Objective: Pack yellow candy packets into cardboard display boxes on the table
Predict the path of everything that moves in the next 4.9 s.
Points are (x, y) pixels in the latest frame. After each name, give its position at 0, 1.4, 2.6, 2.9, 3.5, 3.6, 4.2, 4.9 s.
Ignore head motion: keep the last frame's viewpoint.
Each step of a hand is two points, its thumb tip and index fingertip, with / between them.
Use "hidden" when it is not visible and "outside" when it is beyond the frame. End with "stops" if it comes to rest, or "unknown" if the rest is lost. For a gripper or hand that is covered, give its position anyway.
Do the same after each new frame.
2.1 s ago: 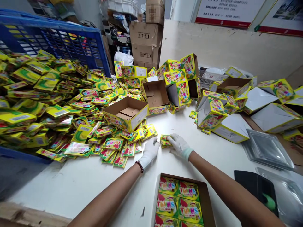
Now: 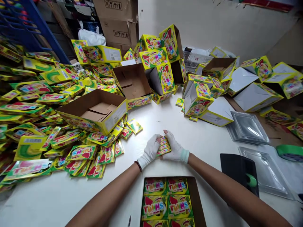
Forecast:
stack of yellow candy packets: (163, 146) outside outside stops
stack of yellow candy packets: hidden hidden (101, 202) (101, 202) (97, 208) (95, 208) (106, 199) (101, 199)
left hand: (160, 139)/(163, 140) (137, 222)/(131, 191) (72, 171)/(80, 155) (76, 166)/(74, 153) outside/(39, 223) outside/(44, 219) (93, 220)/(94, 200) (86, 218)/(81, 194)
right hand: (162, 159)/(164, 132) outside (103, 168)/(95, 166) (101, 159)/(100, 156) (103, 219)/(97, 197) (98, 214)/(95, 194) (112, 180)/(115, 173) (104, 159)/(114, 154)

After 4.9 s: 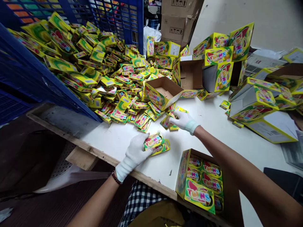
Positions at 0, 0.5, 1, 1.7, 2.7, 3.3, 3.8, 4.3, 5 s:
stack of yellow candy packets: (159, 145) (155, 149) (153, 154) (164, 157) (167, 169) (152, 150) (155, 150) (158, 140) (200, 151)
left hand: (153, 149)/(150, 136) (135, 150)/(133, 137) (143, 145)/(145, 141) (164, 148)/(166, 143) (165, 162)/(169, 171) (131, 151)/(131, 138) (154, 154)/(152, 148) (159, 146)/(150, 131) (161, 147)/(163, 141)
right hand: (168, 120)/(172, 121) (157, 149)/(157, 136) (167, 145)/(159, 143) (175, 161)/(169, 149) (174, 165)/(165, 157) (151, 145)/(151, 134) (158, 153)/(160, 138) (163, 152)/(159, 128) (206, 156)/(193, 142)

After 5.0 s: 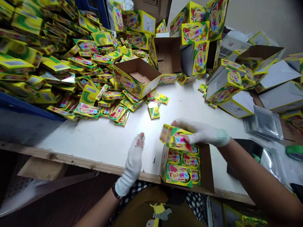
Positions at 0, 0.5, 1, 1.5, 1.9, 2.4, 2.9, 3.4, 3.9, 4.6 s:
stack of yellow candy packets: (177, 138) (174, 154) (177, 159) (178, 158) (180, 160) stops
stack of yellow candy packets: hidden hidden hidden hidden (126, 119) (131, 127) (124, 132) (128, 131) (125, 133) (130, 130)
left hand: (138, 141)/(142, 133) (172, 160)/(168, 145) (173, 172)/(172, 154) (124, 119)/(114, 110) (127, 128)/(125, 118) (111, 119)/(104, 112) (116, 129)/(99, 119) (109, 132)/(106, 129) (122, 139)/(117, 134) (109, 129)/(109, 124)
right hand: (181, 143)/(169, 130) (175, 155)/(169, 147) (176, 160)/(170, 151) (174, 156)/(168, 145) (151, 112)/(155, 106) (139, 127)/(134, 115) (125, 129)/(124, 118) (133, 124)/(115, 123) (132, 135)/(129, 127) (135, 126)/(134, 125)

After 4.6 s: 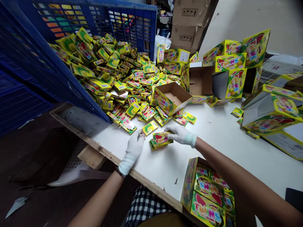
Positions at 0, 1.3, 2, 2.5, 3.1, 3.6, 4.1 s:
stack of yellow candy packets: (161, 140) (162, 144) (166, 140) (190, 139) (221, 171) (214, 167) (217, 166)
left hand: (145, 135)/(145, 131) (161, 151)/(156, 145) (163, 149)/(163, 133) (182, 150)/(168, 124) (213, 211)/(216, 196) (217, 211)/(214, 187) (205, 155)/(202, 149)
right hand: (166, 137)/(165, 136) (167, 149)/(163, 134) (168, 155)/(164, 128) (191, 151)/(187, 131) (221, 169)/(219, 166) (212, 167)/(212, 163) (220, 170)/(212, 159)

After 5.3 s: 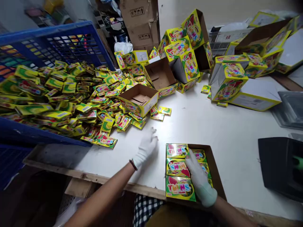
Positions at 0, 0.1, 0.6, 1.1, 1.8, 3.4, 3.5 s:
yellow candy packet: (139, 123) (140, 122) (144, 140) (203, 183) (196, 187) (200, 188) (200, 188)
yellow candy packet: hidden hidden hidden (144, 127) (145, 130) (185, 152) (185, 152)
left hand: (157, 137)/(156, 129) (144, 130)/(140, 120) (147, 145)/(139, 130) (160, 146)/(159, 135) (146, 134)/(146, 127) (182, 147)/(181, 143) (183, 148)/(182, 144)

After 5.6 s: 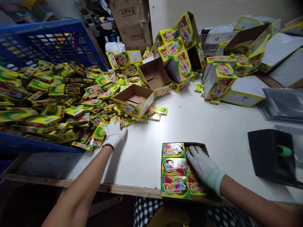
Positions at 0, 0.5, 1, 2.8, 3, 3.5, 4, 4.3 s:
yellow candy packet: (118, 122) (126, 126) (139, 144) hidden hidden hidden hidden hidden
yellow candy packet: hidden hidden (128, 127) (138, 130) (161, 134) (195, 152) (193, 151) hidden
yellow candy packet: hidden hidden hidden (129, 131) (129, 131) (131, 133) (133, 134) (166, 142)
left hand: (124, 128)/(119, 122) (127, 129)/(121, 127) (140, 134)/(137, 135) (141, 132)/(139, 132) (161, 141)/(161, 135) (142, 130)/(130, 125) (130, 136)/(134, 134) (154, 141)/(162, 136)
right hand: (194, 158)/(187, 152) (191, 162)/(187, 149) (190, 150)/(186, 149) (201, 185)/(195, 172) (186, 149)/(186, 146) (206, 162)/(203, 159) (197, 160)/(194, 155) (182, 145)/(179, 139)

